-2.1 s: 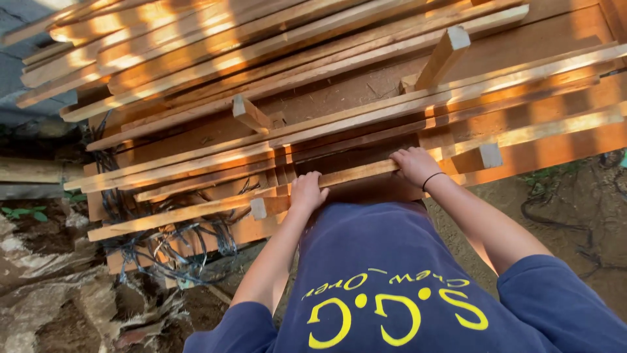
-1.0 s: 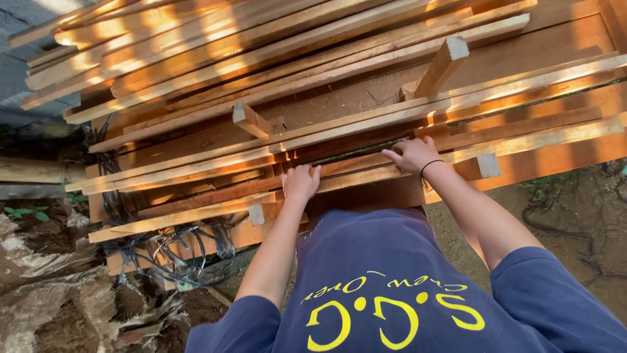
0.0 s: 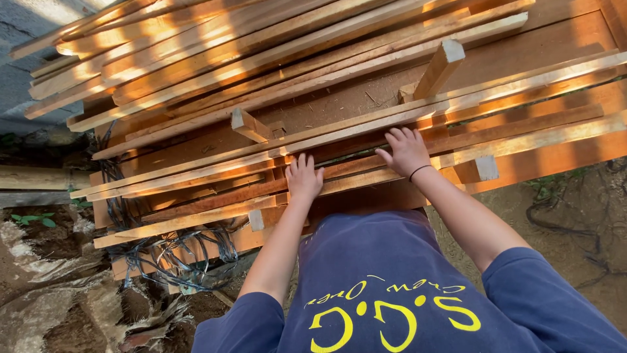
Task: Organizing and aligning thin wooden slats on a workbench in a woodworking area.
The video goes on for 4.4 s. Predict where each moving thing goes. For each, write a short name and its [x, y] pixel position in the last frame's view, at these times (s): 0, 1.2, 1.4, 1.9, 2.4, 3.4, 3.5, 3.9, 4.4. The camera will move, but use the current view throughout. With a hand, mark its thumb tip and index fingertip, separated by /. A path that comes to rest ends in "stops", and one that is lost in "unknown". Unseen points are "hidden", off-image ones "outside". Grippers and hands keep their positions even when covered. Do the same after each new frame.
long whitish wooden slat: [358, 130] [358, 130] [358, 130] [358, 130] [358, 130] [352, 148] [353, 149] [356, 165] [356, 167]
left hand: [322, 169]/[311, 157] [317, 163]/[303, 158] [319, 162]/[302, 161] [311, 162]/[301, 162] [315, 159]/[304, 163] [314, 165]/[306, 165] [310, 165]/[302, 157] [318, 179]/[309, 175] [322, 182]/[319, 169]
right hand: [377, 151]/[386, 134] [379, 143]/[387, 138] [377, 144]/[390, 139] [379, 146]/[385, 139] [372, 146]/[386, 143] [382, 150]/[385, 142] [383, 150]/[390, 139] [388, 162]/[393, 151] [386, 164]/[384, 149]

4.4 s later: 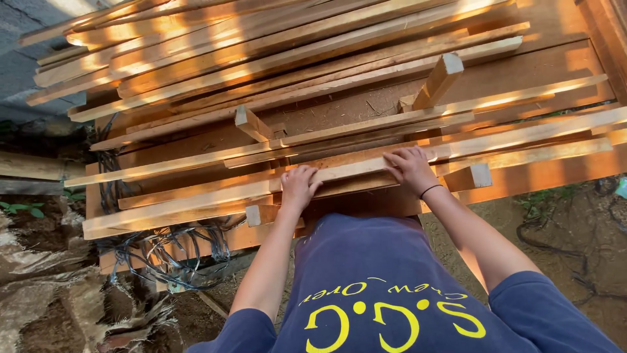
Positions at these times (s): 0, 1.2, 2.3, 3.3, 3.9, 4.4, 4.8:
long pale pointed wooden slat: [341, 130] [341, 130] [341, 130] [340, 128] [345, 149] [342, 156] [343, 165]
left hand: [319, 184]/[317, 170] [322, 179]/[314, 168] [317, 159]/[307, 151] [318, 139]/[307, 131] [319, 161]/[310, 158] [318, 166]/[310, 157] [319, 174]/[312, 165]
right hand: [384, 169]/[383, 154] [377, 171]/[384, 157] [379, 148]/[386, 134] [370, 130]/[377, 117] [370, 152]/[378, 144] [372, 152]/[374, 142] [372, 163]/[373, 151]

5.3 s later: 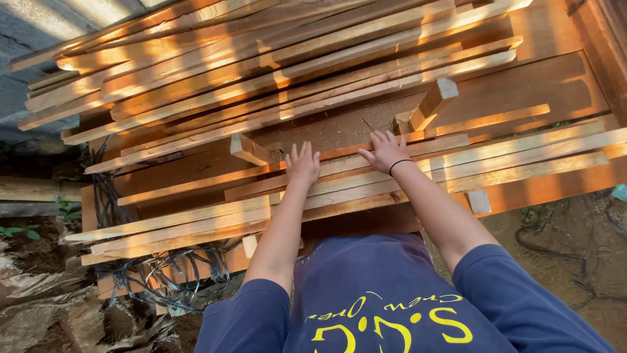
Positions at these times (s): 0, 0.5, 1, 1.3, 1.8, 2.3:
orange-brown wooden slat: [339, 153] [344, 158] [341, 164] [340, 165] [340, 166] [340, 161]
left hand: [317, 153]/[308, 144] [313, 160]/[309, 160] [318, 175]/[312, 175] [320, 176]/[312, 163] [325, 177]/[312, 167] [331, 182]/[315, 163]
right hand: [359, 150]/[372, 135] [363, 153]/[367, 140] [362, 170]/[365, 157] [363, 169]/[364, 154] [359, 185]/[361, 154] [358, 180]/[364, 149]

